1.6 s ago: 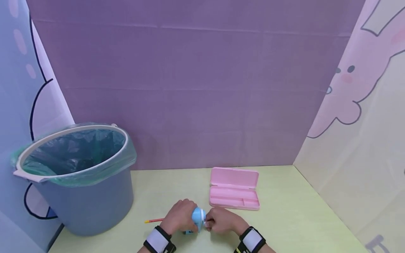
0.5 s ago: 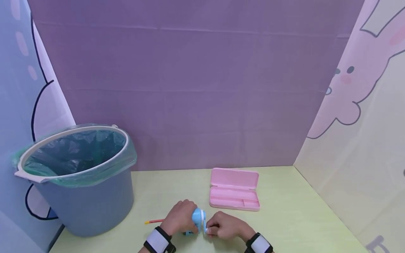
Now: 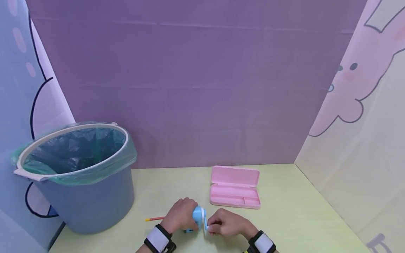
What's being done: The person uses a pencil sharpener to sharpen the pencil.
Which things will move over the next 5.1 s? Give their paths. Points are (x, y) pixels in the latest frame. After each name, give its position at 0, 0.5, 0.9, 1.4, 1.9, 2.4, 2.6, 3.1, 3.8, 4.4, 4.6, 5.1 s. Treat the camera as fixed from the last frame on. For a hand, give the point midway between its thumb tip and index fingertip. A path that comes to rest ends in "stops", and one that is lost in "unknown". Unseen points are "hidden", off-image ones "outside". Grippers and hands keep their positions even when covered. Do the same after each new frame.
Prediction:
right hand: (209, 226) (209, 223) (209, 218) (208, 212) (208, 206) (207, 200) (206, 199) (205, 197) (205, 197) (204, 200) (204, 202) (205, 209)

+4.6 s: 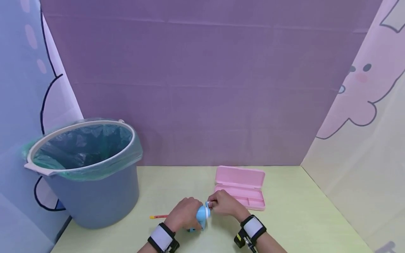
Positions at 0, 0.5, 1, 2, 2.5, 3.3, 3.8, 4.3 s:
right hand: (208, 202) (209, 209) (210, 215) (211, 225) (214, 224) (215, 218) (213, 214) (212, 210)

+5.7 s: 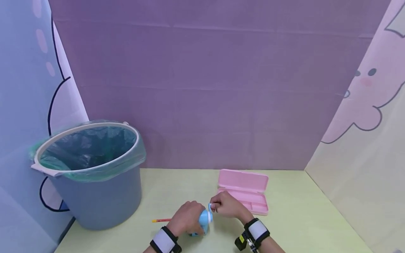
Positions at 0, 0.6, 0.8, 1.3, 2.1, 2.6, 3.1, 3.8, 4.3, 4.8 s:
right hand: (211, 204) (210, 207) (211, 210) (213, 217) (213, 225) (213, 228) (214, 229) (216, 227) (216, 220) (215, 215)

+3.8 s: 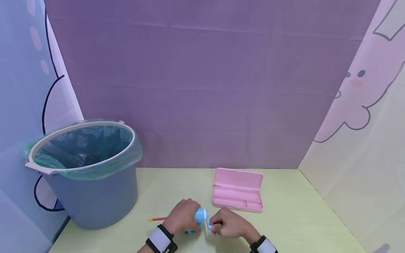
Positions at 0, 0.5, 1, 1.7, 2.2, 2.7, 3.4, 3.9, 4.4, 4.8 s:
right hand: (212, 224) (212, 217) (210, 212) (209, 203) (208, 199) (206, 202) (208, 215) (207, 220) (209, 224) (210, 226)

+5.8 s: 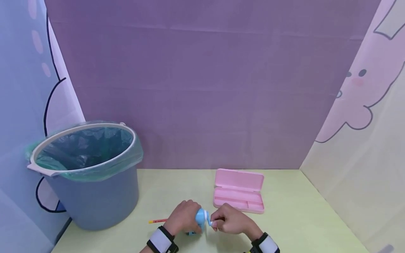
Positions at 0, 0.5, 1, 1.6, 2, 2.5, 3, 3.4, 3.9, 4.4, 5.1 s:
right hand: (212, 221) (210, 212) (209, 204) (207, 200) (206, 201) (206, 206) (209, 213) (207, 217) (208, 222) (209, 227) (212, 227)

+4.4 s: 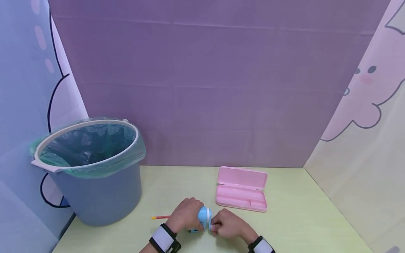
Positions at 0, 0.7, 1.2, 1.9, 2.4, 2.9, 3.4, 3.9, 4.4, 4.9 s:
right hand: (211, 225) (214, 225) (214, 218) (212, 205) (212, 200) (211, 198) (209, 200) (210, 208) (210, 218) (212, 223)

